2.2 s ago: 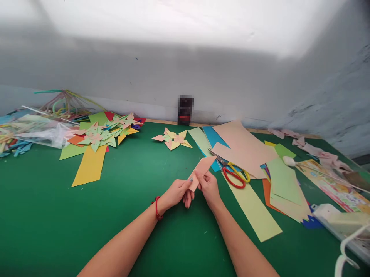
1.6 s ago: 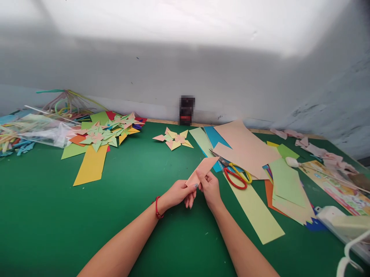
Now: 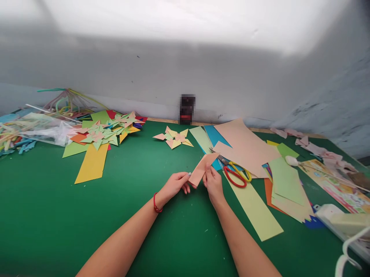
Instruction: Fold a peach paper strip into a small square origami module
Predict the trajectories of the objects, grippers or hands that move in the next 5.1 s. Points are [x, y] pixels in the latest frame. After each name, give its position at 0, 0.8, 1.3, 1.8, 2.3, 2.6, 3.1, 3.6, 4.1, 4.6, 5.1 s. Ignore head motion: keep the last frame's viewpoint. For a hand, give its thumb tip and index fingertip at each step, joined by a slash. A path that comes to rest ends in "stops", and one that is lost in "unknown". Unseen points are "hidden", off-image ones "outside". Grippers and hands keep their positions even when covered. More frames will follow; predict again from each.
folded peach paper strip: [201, 168] [196, 165] [192, 171] [188, 171] [188, 175] stops
left hand: [192, 173]/[193, 183] [189, 172]/[190, 164] [191, 176]/[192, 164] [171, 164]/[164, 153] [195, 191]/[191, 173] [194, 194]/[190, 174] [189, 195]/[190, 178] [187, 194]/[187, 175] [187, 192]/[188, 176] [186, 190]/[188, 175] [188, 191]/[188, 175]
right hand: [208, 165]/[206, 177] [195, 173]/[195, 162] [191, 175]/[189, 165] [198, 170]/[194, 166] [194, 172]/[192, 170] [200, 175]/[198, 172] [198, 177]/[197, 172] [198, 185]/[189, 177] [196, 186]/[186, 179] stops

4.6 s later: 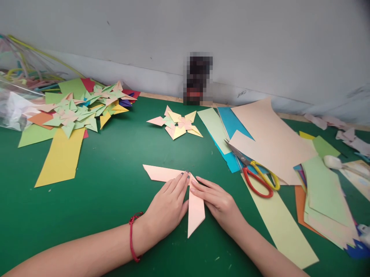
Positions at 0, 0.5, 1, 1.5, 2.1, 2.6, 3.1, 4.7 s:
folded peach paper strip: [191, 182] [191, 182] [192, 183] [192, 184] [193, 182] [192, 181] [192, 184] [161, 177]
left hand: [190, 200]/[193, 179] [193, 203]/[193, 179] [194, 206]/[196, 180] [196, 202]/[195, 177] [196, 203]/[195, 176] [196, 203]/[195, 177] [196, 204]/[194, 177] [203, 222]/[217, 195]
right hand: [203, 196]/[190, 189] [204, 199]/[189, 190] [211, 201]/[194, 185] [210, 202]/[192, 185] [204, 196]/[194, 182] [203, 195]/[191, 183] [202, 187]/[194, 179] [197, 191]/[190, 188]

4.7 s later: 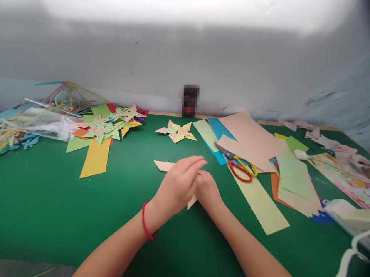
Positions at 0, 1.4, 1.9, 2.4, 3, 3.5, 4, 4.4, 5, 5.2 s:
folded peach paper strip: [168, 167] [191, 175] [192, 176] [211, 164] [190, 166] [186, 167] [190, 171] [190, 173] [189, 174] [189, 176]
left hand: [193, 178]/[202, 167] [189, 178]/[189, 168] [191, 179]/[194, 166] [177, 165]/[181, 157] [197, 187]/[200, 169] [182, 164]/[183, 158] [186, 171]/[189, 164] [185, 172]/[186, 168] [185, 172]/[187, 171] [185, 173]/[186, 171]
right hand: [193, 176]/[189, 175] [198, 174]/[197, 168] [197, 173]/[195, 171] [218, 163]/[218, 164] [200, 181]/[194, 175] [214, 162]/[210, 156] [204, 165]/[201, 162] [204, 166]/[202, 162] [192, 170]/[191, 167] [195, 172]/[190, 169]

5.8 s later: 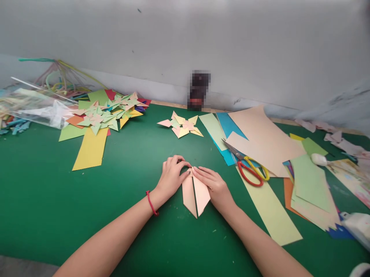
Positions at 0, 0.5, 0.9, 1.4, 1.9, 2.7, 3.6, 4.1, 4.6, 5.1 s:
folded peach paper strip: [195, 191] [195, 191] [191, 183] [192, 184] [196, 192] [194, 194] [196, 195] stops
left hand: [188, 172]/[190, 167] [188, 172]/[190, 165] [189, 175]/[192, 170] [188, 177]/[193, 170] [190, 176]/[191, 172] [189, 172]/[189, 169] [197, 183]/[195, 167] [198, 183]/[196, 167] unknown
right hand: [202, 180]/[193, 171] [202, 181]/[193, 172] [203, 176]/[195, 168] [201, 173]/[195, 168] [202, 181]/[191, 172] [203, 183]/[192, 173] [210, 183]/[193, 174] [202, 180]/[194, 170] [201, 179]/[194, 170] [200, 170]/[198, 166]

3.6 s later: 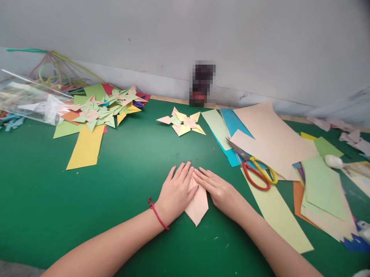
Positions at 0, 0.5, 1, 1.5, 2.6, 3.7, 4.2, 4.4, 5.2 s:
right hand: [213, 186]/[193, 176] [203, 183]/[195, 171] [203, 181]/[195, 172] [201, 172]/[200, 167] [200, 171]/[201, 173] [202, 176]/[201, 175] [202, 176]/[201, 174] [202, 176]/[200, 173] [203, 173]/[201, 176]

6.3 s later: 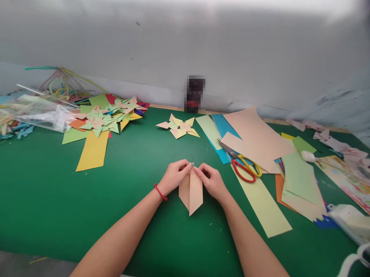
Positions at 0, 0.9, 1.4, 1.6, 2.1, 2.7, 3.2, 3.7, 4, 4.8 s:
folded peach paper strip: [191, 190] [192, 193] [191, 186] [190, 185] [192, 184] [193, 184] [199, 166] [194, 158] [194, 160] [198, 158]
left hand: [193, 164]/[189, 174] [194, 165]/[189, 174] [194, 166]/[188, 174] [193, 165]/[187, 172] [193, 164]/[186, 173] [196, 170]/[193, 172] [190, 167]/[202, 164] [175, 152]/[179, 145] [188, 160]/[187, 156] [185, 162]/[188, 147]
right hand: [196, 169]/[200, 178] [196, 171]/[199, 177] [199, 167]/[202, 174] [200, 167]/[202, 174] [199, 168]/[201, 174] [201, 166]/[200, 169] [212, 162]/[205, 161] [212, 159]/[214, 150] [210, 160]/[210, 153] [215, 158]/[211, 161]

